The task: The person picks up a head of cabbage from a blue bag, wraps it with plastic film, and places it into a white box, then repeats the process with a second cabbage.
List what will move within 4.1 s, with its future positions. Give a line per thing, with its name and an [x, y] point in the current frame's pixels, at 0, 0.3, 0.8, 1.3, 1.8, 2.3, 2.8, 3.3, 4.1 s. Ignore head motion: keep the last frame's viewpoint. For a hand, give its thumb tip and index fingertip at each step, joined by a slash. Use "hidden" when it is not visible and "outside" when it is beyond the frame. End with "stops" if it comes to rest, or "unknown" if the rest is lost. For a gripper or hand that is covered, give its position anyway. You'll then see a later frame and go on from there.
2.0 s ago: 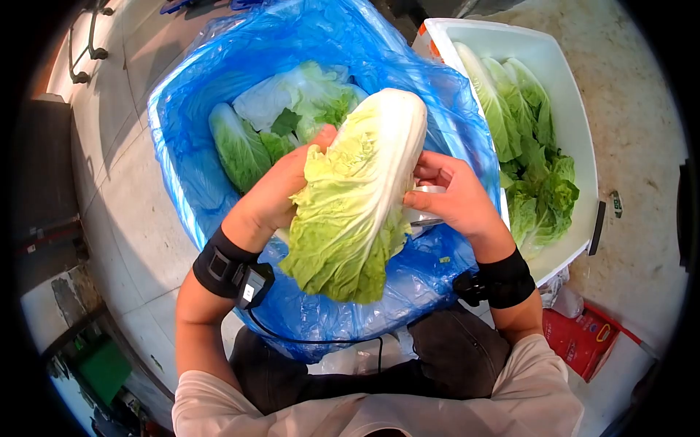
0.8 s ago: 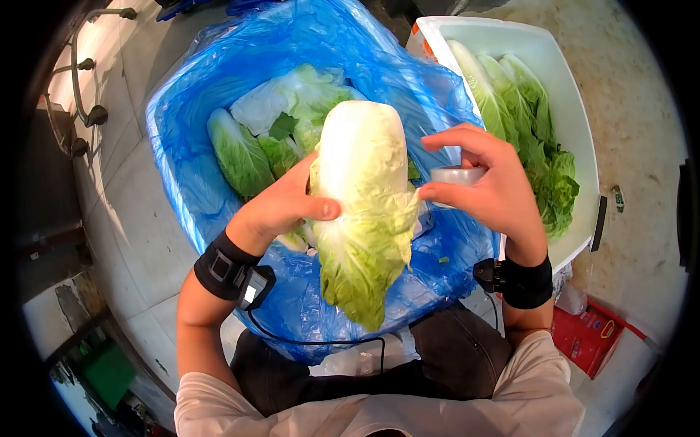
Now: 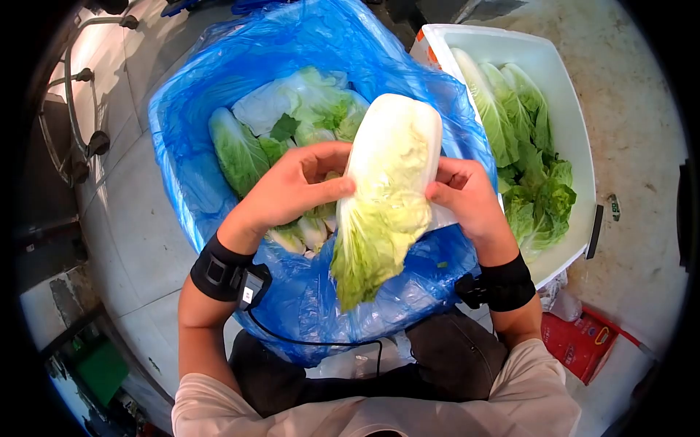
large pale napa cabbage: [385, 197] [363, 196] [346, 182] [345, 203] [372, 197] [357, 195] [357, 200] [323, 188] [337, 203]
roll of clear plastic film: [442, 213] [447, 205] [455, 190] [425, 210] [440, 216] [443, 199] [466, 198] [447, 234] [416, 222]
left hand: [359, 185]/[366, 146] [382, 183]/[381, 152] [312, 139]/[359, 139] [280, 174]/[358, 151] [320, 143]/[363, 135] [336, 168]/[368, 142] [326, 183]/[366, 146] [288, 252]/[336, 147] [288, 184]/[335, 144]
right hand: [422, 183]/[406, 165] [385, 183]/[386, 171] [434, 180]/[432, 151] [395, 211]/[390, 160] [414, 194]/[398, 185] [422, 193]/[415, 168] [443, 198]/[437, 164] [422, 254]/[406, 228] [379, 238]/[383, 200]

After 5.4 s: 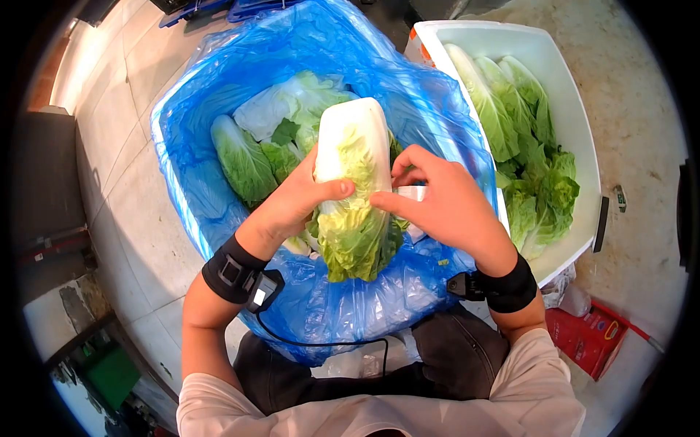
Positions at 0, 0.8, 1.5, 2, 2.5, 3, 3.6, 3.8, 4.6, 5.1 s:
large pale napa cabbage: [354, 190] [359, 200] [363, 203] [362, 206] [352, 201] [365, 208] [403, 215] [493, 224] [520, 87] [516, 94]
roll of clear plastic film: [411, 201] [426, 201] [431, 200] [425, 203] [440, 179] [425, 206] hidden hidden hidden [531, 64]
left hand: [358, 184]/[361, 136] [350, 198]/[371, 155] [363, 237]/[380, 153] [355, 247]/[379, 161] [332, 210]/[360, 149] [355, 227]/[376, 153] [412, 270]/[398, 136] [485, 306]/[496, 127] [362, 204]/[355, 176] [356, 189]/[351, 170]
right hand: [375, 200]/[402, 176] [400, 202]/[412, 181] [419, 205]/[421, 188] [421, 193]/[424, 184] [424, 157]/[424, 142] [390, 217]/[404, 154] [430, 259]/[430, 161] [503, 298]/[527, 169] [523, 96]/[536, 67] [501, 36]/[513, 34]

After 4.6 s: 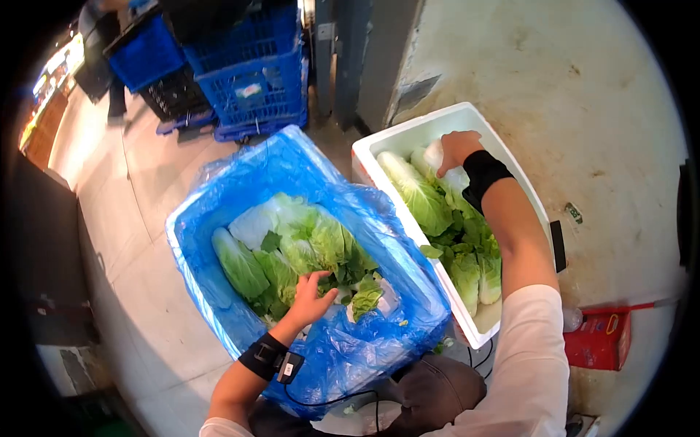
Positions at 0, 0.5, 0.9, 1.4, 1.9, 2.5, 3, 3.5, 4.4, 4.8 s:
roll of clear plastic film: hidden [445, 147] [564, 339] [438, 364] [427, 304] [393, 345] [388, 345] [383, 320] [393, 326] [392, 328]
left hand: [334, 290]/[327, 270] [329, 280]/[324, 266] [311, 273]/[307, 265] [362, 341]/[357, 332] [332, 298]/[329, 296] [318, 257]/[291, 264] [354, 283]/[354, 270] [344, 252]/[347, 231] [333, 257]/[350, 237] [348, 302]/[373, 284]
right hand: [445, 175]/[454, 145] [416, 134]/[428, 126] [576, 286]/[574, 266] [404, 350]/[406, 334] [403, 289]/[410, 282] [370, 321]/[373, 304] [360, 323]/[364, 309] [361, 312]/[365, 301] [374, 310]/[378, 299] [374, 308]/[375, 296]

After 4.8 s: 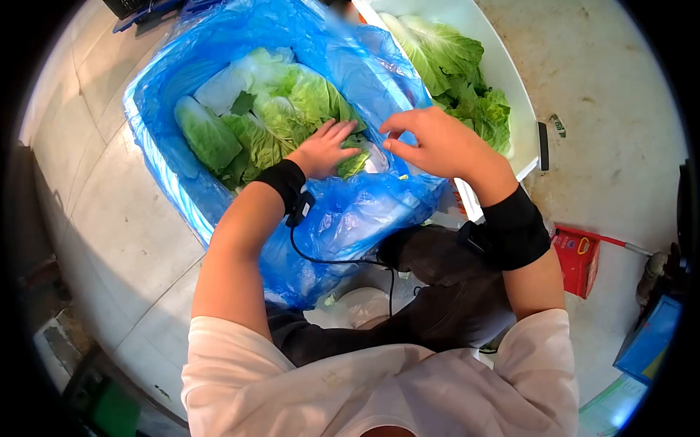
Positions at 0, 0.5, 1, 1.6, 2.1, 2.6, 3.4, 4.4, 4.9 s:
slender green napa cabbage: [206, 134] [206, 134] [206, 134] [194, 125] [198, 116] [199, 118] [354, 120] [294, 128] [339, 144]
roll of clear plastic film: [413, 165] [409, 169] [405, 171] [399, 174] [409, 171] [421, 167] [449, 157] [405, 164] [387, 168]
left hand: [334, 165]/[364, 142] [344, 200]/[356, 187] [292, 127]/[288, 115] [207, 108]/[177, 118] [213, 111]/[178, 104] [218, 110]/[183, 117] [356, 122]/[322, 49] [235, 62]/[310, 48] [313, 84]/[351, 89]
right hand: [390, 140]/[389, 130] [382, 151]/[380, 137] [369, 161]/[365, 146] [370, 161]/[367, 147] [380, 157]/[374, 141] [374, 159]/[371, 144] [427, 111]/[432, 72] [354, 192]/[343, 143] [352, 115]/[379, 66]

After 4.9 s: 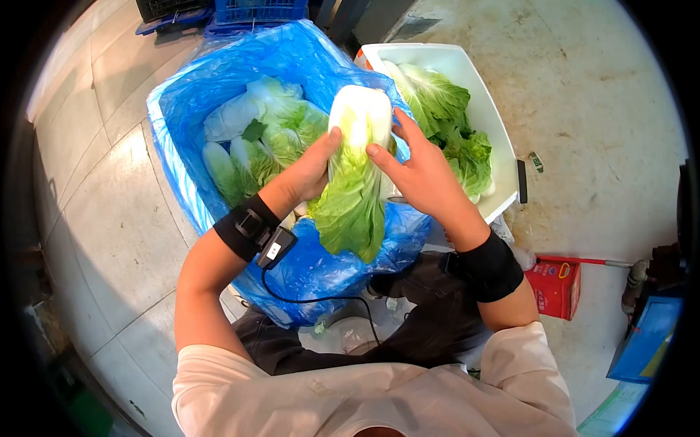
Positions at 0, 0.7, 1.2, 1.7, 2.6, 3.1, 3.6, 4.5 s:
slender green napa cabbage: [355, 169] [355, 170] [317, 154] [327, 149] [394, 193] [350, 203] [368, 209] [396, 214]
roll of clear plastic film: [395, 189] [406, 183] [481, 186] [546, 191] [512, 239] [438, 186] [433, 155] [430, 137]
outer cabbage leaf: hidden [362, 217] [403, 170] [518, 171] [468, 253] hidden hidden hidden
left hand: [340, 118]/[363, 126] [362, 149]/[365, 113] [332, 160]/[362, 111] [331, 158]/[352, 104] [388, 153]/[401, 150] [333, 138]/[398, 143] [384, 232]/[413, 155] [405, 248]/[428, 144]
right hand: [372, 145]/[392, 109] [383, 162]/[391, 133] [415, 167]/[411, 131] [536, 180]/[542, 152] [509, 208]/[510, 201] [454, 180]/[429, 120] [436, 173]/[426, 94] [436, 160]/[419, 88]

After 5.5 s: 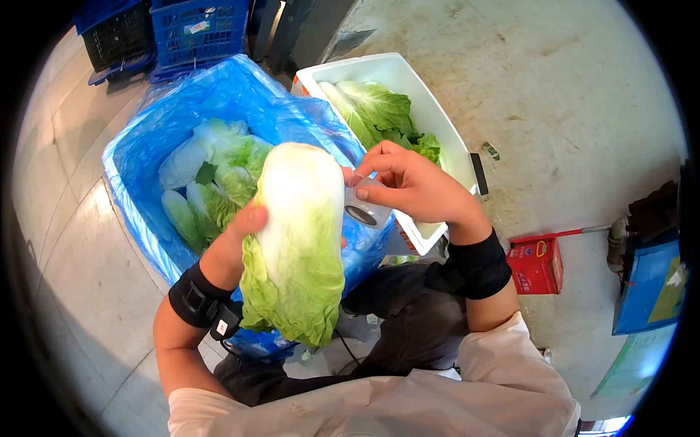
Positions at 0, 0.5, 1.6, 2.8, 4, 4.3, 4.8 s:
slender green napa cabbage: [295, 240] [284, 242] [324, 236] [317, 228] [308, 226] [311, 225] [324, 236]
roll of clear plastic film: [366, 204] [377, 204] [374, 210] [385, 192] [381, 213] [393, 197] [373, 207]
left hand: [259, 199]/[329, 163] [242, 170]/[319, 159] [323, 193]/[325, 170] [294, 175]/[301, 158] [257, 145]/[329, 147] [269, 161]/[321, 154] [310, 204]/[305, 165]
right hand: [362, 196]/[354, 176] [366, 188]/[359, 190] [347, 197]/[359, 192] [361, 180]/[369, 170] [349, 170]/[339, 139] [361, 179]/[360, 171] [351, 183]/[348, 180]

